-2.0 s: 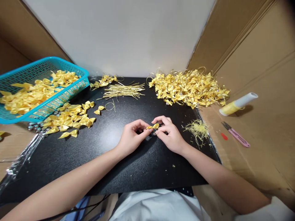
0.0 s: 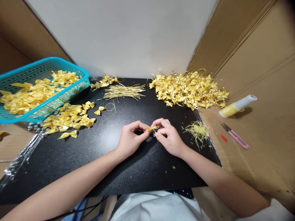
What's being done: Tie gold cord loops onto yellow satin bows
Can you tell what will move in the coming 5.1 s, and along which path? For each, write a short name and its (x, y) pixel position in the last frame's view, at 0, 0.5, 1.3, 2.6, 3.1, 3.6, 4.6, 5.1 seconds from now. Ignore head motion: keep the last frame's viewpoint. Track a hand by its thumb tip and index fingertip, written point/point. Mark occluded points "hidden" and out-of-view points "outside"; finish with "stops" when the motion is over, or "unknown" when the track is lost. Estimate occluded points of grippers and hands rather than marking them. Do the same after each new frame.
needle with yellow thread: hidden hidden hidden hidden (159, 138) (159, 138) (176, 115) (175, 118)
right hand: (156, 134)/(159, 144) (156, 134)/(159, 144) (154, 133)/(156, 143) (152, 132)/(150, 132) (155, 126)/(154, 129) (152, 130)/(153, 129) (204, 96)/(207, 96) (210, 94)/(213, 94)

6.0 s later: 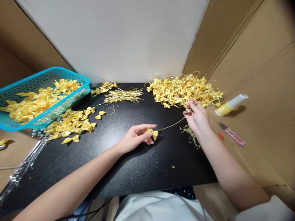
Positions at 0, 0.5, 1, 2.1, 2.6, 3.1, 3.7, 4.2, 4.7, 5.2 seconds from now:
yellow satin bow with silver bell: (153, 133) (153, 132) hidden (160, 153) (156, 152) (153, 148) (154, 147) (154, 147) (152, 150) (153, 152)
needle with yellow thread: (174, 125) (174, 126) (171, 130) (149, 124) (149, 124) (149, 124) (149, 124) (148, 125) (159, 127) (152, 123)
left hand: (155, 134)/(157, 128) (155, 136)/(153, 133) (155, 151)/(152, 154) (161, 150)/(157, 151) (156, 150)/(153, 152) (152, 149)/(149, 150) (152, 145)/(150, 150) (152, 146)/(153, 151) (151, 148)/(150, 153) (151, 150)/(152, 146)
right hand: (187, 99)/(191, 102) (192, 100)/(191, 102) (187, 98)/(188, 100) (164, 154)/(164, 156) (159, 152)/(159, 152) (156, 145)/(158, 144) (156, 146)/(161, 144) (152, 137)/(153, 140) (165, 97)/(167, 99) (150, 103)/(150, 106)

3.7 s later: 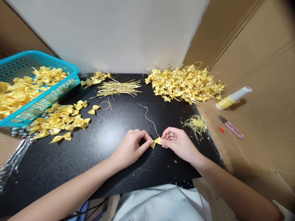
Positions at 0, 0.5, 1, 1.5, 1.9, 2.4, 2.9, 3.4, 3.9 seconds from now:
needle with yellow thread: (148, 119) (148, 120) (161, 122) (151, 118) (149, 112) stops
gold cord piece: hidden hidden hidden hidden hidden hidden (140, 122) (144, 123) (147, 120)
left hand: (153, 141)/(151, 145) (153, 141)/(154, 146) (152, 144)/(151, 149) (153, 145)/(153, 142) (150, 140)/(150, 138) (137, 128)/(138, 125) (135, 117)/(134, 124) (139, 122)/(136, 126) (140, 127)/(139, 129)
right hand: (158, 142)/(162, 139) (153, 132)/(154, 135) (168, 89)/(170, 92) (150, 96)/(149, 99) (124, 99)/(128, 97) (117, 88)/(117, 91) (146, 127)/(148, 124) (154, 122)/(153, 125) (157, 119)/(156, 123)

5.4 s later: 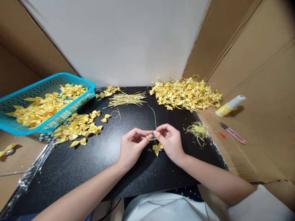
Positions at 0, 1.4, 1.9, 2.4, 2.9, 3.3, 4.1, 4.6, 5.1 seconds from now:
yellow satin bow with silver bell: (158, 148) (158, 149) (159, 145) (159, 145) (158, 144) (159, 143) (154, 140) (149, 132) (152, 133)
needle with yellow thread: (155, 117) (155, 117) (155, 117) (155, 117) (155, 117) (155, 117) (153, 121) (174, 137) (175, 143)
gold cord piece: (152, 139) (162, 151) (163, 155) (164, 154) (161, 153) (160, 152) (154, 135) (147, 130) (146, 134)
left hand: (153, 136)/(149, 136) (157, 149)/(154, 147) (159, 147)/(158, 147) (161, 149)/(158, 146) (161, 147)/(158, 152) (160, 146)/(157, 153) (156, 143)/(151, 150) (152, 132)/(149, 137) (154, 134)/(148, 137)
right hand: (153, 132)/(157, 132) (162, 145)/(161, 148) (162, 146)/(162, 149) (162, 145)/(163, 148) (162, 145)/(163, 148) (163, 143)/(164, 146) (158, 141)/(157, 143) (194, 137)/(193, 142) (202, 137)/(201, 139)

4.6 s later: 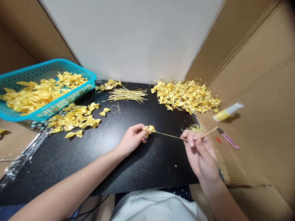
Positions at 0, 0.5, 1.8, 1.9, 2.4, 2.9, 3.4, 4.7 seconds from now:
yellow satin bow with silver bell: (149, 130) (152, 131) (152, 140) (153, 142) (153, 147) (157, 160) (153, 141) (152, 140)
needle with yellow thread: (175, 137) (174, 142) (155, 129) (153, 128) (158, 125) (168, 135) (164, 137) (160, 140)
gold cord piece: (146, 128) (146, 131) (142, 144) (142, 145) (144, 146) (150, 160) (146, 141) (143, 142)
left hand: (152, 130)/(148, 135) (154, 132)/(147, 134) (154, 145)/(147, 146) (154, 145)/(146, 147) (156, 148)/(147, 151) (162, 160)/(151, 161) (155, 140)/(147, 142) (155, 140)/(153, 143)
right hand: (195, 138)/(193, 143) (201, 140)/(199, 141) (148, 121)/(148, 124) (149, 120)/(149, 122) (160, 119)/(160, 126) (176, 100)/(174, 101) (167, 124)/(165, 132) (163, 141)/(163, 145)

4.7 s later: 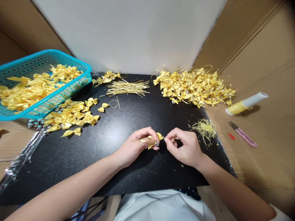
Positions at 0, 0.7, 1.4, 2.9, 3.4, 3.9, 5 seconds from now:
yellow satin bow with silver bell: (155, 139) (155, 139) (155, 141) (156, 136) (154, 134) (155, 134) (151, 129)
needle with yellow thread: (165, 138) (164, 138) (162, 138) hidden hidden hidden (177, 126)
gold cord piece: (145, 141) (145, 136) (147, 137) (144, 135) (142, 132) (150, 128) (144, 128)
left hand: (159, 140)/(156, 142) (157, 139)/(152, 141) (159, 142)/(152, 139) (158, 136)/(151, 134) (156, 135)/(146, 132) (156, 136)/(147, 136) (154, 129)/(145, 127)
right hand: (168, 139)/(168, 145) (166, 140)/(168, 146) (162, 136)/(164, 141) (162, 138)/(162, 142) (160, 135)/(159, 138) (158, 136)/(154, 136) (211, 116)/(214, 116)

